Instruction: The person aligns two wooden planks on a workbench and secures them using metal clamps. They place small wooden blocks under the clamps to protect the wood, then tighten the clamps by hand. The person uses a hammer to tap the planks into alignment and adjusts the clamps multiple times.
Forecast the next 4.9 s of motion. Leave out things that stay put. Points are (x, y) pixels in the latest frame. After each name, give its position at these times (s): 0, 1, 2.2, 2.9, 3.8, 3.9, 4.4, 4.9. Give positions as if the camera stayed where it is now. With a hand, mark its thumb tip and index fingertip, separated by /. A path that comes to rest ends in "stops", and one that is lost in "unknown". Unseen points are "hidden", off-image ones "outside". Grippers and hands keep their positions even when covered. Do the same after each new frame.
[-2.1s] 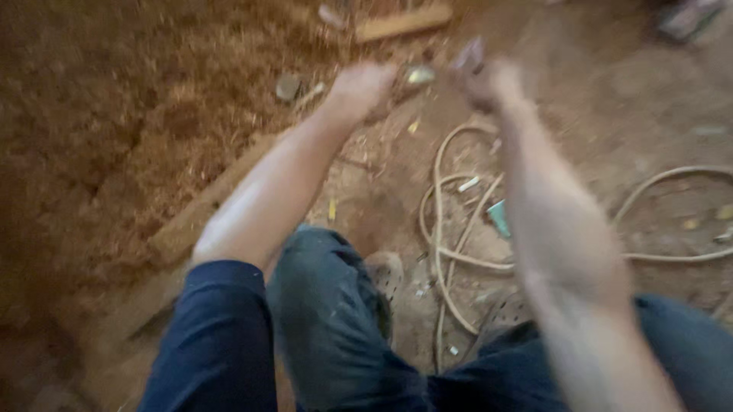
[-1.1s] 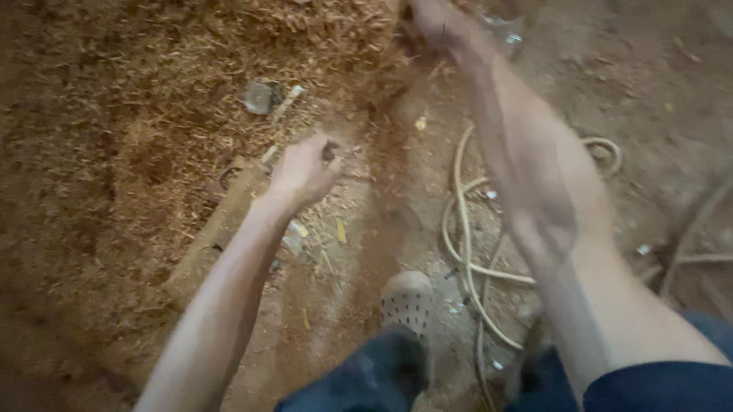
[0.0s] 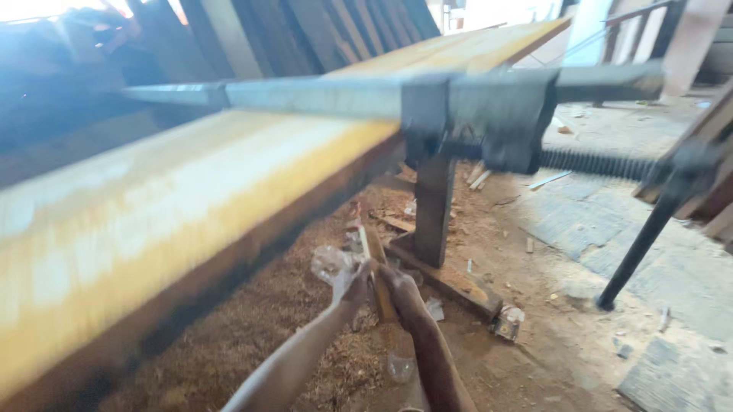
small wooden block: (379, 272) (454, 252) (444, 275) (389, 279) (401, 238) (401, 232) (377, 287) (434, 114)
bar clamp's metal screw handle: (647, 235) outside (652, 249) (660, 315) (660, 315) (660, 315) (660, 315) (658, 329)
left hand: (368, 263)/(368, 274) (414, 281)/(391, 257) (404, 286)/(403, 277) (398, 152)/(423, 82) (410, 166)/(432, 135) (413, 168)/(438, 137) (446, 149)/(393, 89) (452, 101)/(429, 74)
right hand: (385, 269)/(375, 276) outside (665, 206)/(658, 212) (421, 254)/(421, 260) (408, 240)/(399, 227) (420, 227)/(400, 212) (377, 256)/(386, 277) (689, 314)/(578, 325)

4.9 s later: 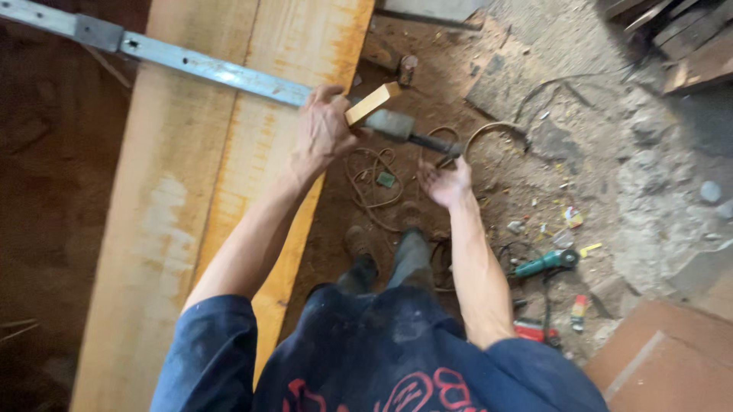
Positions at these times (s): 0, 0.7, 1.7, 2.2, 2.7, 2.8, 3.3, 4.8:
small wooden block: (353, 114) (353, 122) (356, 155) (361, 162) (353, 134) (352, 134) (344, 133) (357, 131)
bar clamp's metal screw handle: (447, 161) (454, 158) (445, 177) stops
left hand: (365, 133)/(348, 109) (357, 132)/(349, 102) (372, 166)/(359, 160) (354, 139)/(357, 90) (345, 128)/(346, 101) (351, 133)/(347, 100) (360, 128)/(363, 85) (352, 164)/(341, 143)
right hand: (459, 149)/(424, 158) (458, 156)/(442, 151) (363, 208)/(369, 181) (363, 172)/(353, 163) (353, 147)/(345, 144) (356, 139)/(342, 139) (353, 139)/(333, 137) (377, 222)/(375, 210)

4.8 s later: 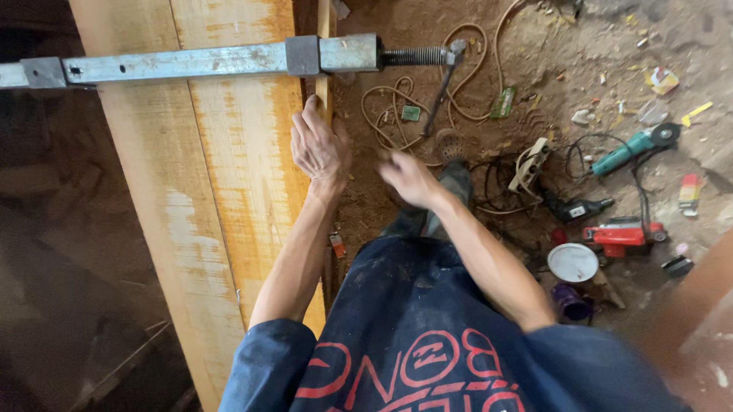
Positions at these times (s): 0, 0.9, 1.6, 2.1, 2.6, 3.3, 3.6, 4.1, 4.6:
small wooden block: (324, 76) (326, 61) (329, 59) (328, 59) (331, 64) (333, 64) (334, 63) (332, 73) (327, 58)
bar clamp's metal screw handle: (441, 93) (441, 93) (442, 88) (418, 53) (457, 43) (413, 107) (379, 51) (455, 15) (459, 50)
left hand: (335, 117)/(311, 98) (338, 26)/outside (327, 12)/(305, 15) (327, 11)/(306, 16) (322, 13)/(304, 23) (323, 8)/(305, 19) (326, 10)/(311, 22) outside/(302, 5) (292, 8)/outside
right hand: (386, 172)/(384, 158) (332, 96)/(321, 74) (433, 116)/(460, 95) (436, 103)/(453, 51) (447, 17)/(449, 34) (412, 187)/(425, 148) (423, 78)/(420, 81) outside (451, 34)/(442, 26)

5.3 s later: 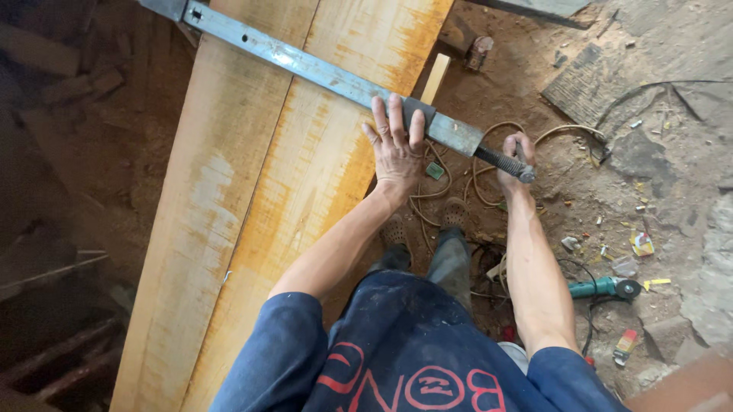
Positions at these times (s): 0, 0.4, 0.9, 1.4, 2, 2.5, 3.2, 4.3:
bar clamp's metal screw handle: (522, 160) (511, 177) (499, 217) (497, 225) (556, 134) (516, 172) (496, 209) (512, 208)
left hand: (419, 135)/(418, 111) (421, 134)/(418, 111) (420, 137)/(421, 109) (450, 113)/(435, 94) (461, 110)/(435, 119) (462, 106)/(435, 117) (452, 100)/(434, 110) (491, 138)/(473, 136)
right hand: (510, 137)/(511, 136) (494, 175)/(490, 189) (455, 258)/(460, 258) (476, 238)/(478, 240) (603, 29)/(600, 33) (507, 141)/(498, 145) (483, 230)/(459, 248) (517, 224)/(504, 221)

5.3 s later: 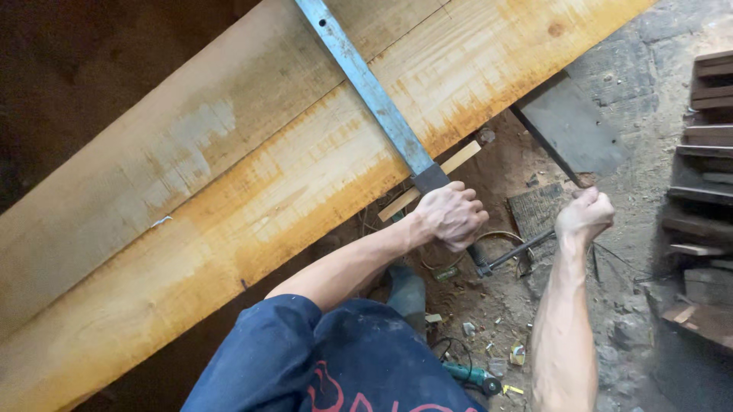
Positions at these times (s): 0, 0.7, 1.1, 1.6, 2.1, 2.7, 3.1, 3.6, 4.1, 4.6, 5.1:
bar clamp's metal screw handle: (527, 246) (484, 246) (485, 249) (462, 257) (449, 284) (487, 269) (510, 258) (511, 257) (502, 265) (481, 269) (464, 263)
left hand: (473, 232)/(473, 223) (462, 238)/(466, 224) (472, 235)/(469, 227) (475, 236)/(469, 225) (485, 232)/(477, 225) (448, 270)/(450, 264) (474, 281)/(469, 266) (474, 270)/(476, 267) (470, 257)/(493, 244) (485, 255)/(476, 251) (477, 241)/(477, 251)
right hand: (591, 189)/(579, 195) (504, 219)/(502, 213) (495, 215)/(488, 228) (453, 242)/(447, 241) (424, 285)/(417, 290) (508, 259)/(521, 252) (579, 228)/(579, 222) (528, 214)/(543, 226) (534, 205)/(547, 216) (476, 227)/(479, 236) (432, 248)/(429, 252)

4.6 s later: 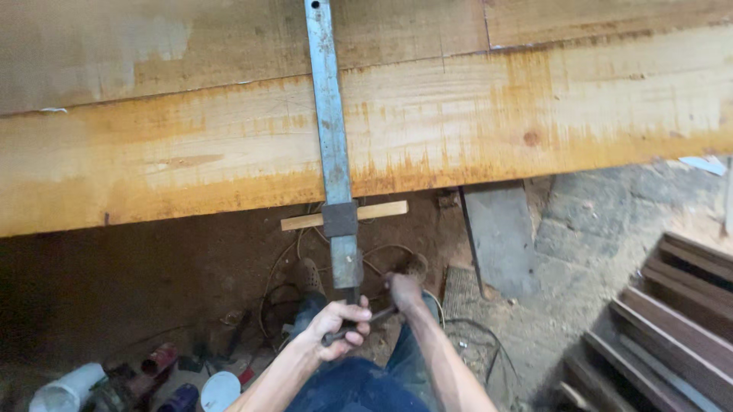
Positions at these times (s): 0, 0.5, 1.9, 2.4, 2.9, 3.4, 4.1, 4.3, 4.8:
bar clamp's metal screw handle: (364, 320) (351, 307) (371, 327) (398, 319) (375, 314) (347, 319) (341, 328) (337, 328) (342, 317)
left hand: (365, 311)/(362, 303) (366, 294)/(360, 303) (376, 300)/(373, 314) (369, 318)/(345, 329) (339, 308)/(326, 321) (315, 289)/(365, 298) (353, 330)/(366, 301) (355, 328)/(361, 299) (369, 297)/(366, 301)
right hand: (389, 277)/(388, 288) (338, 276)/(333, 278) (398, 295)/(403, 290) (471, 284)/(470, 281) (420, 274)/(421, 272) (409, 277)/(415, 278) (384, 275)/(381, 274) (367, 275)/(361, 275) (347, 264)/(343, 271)

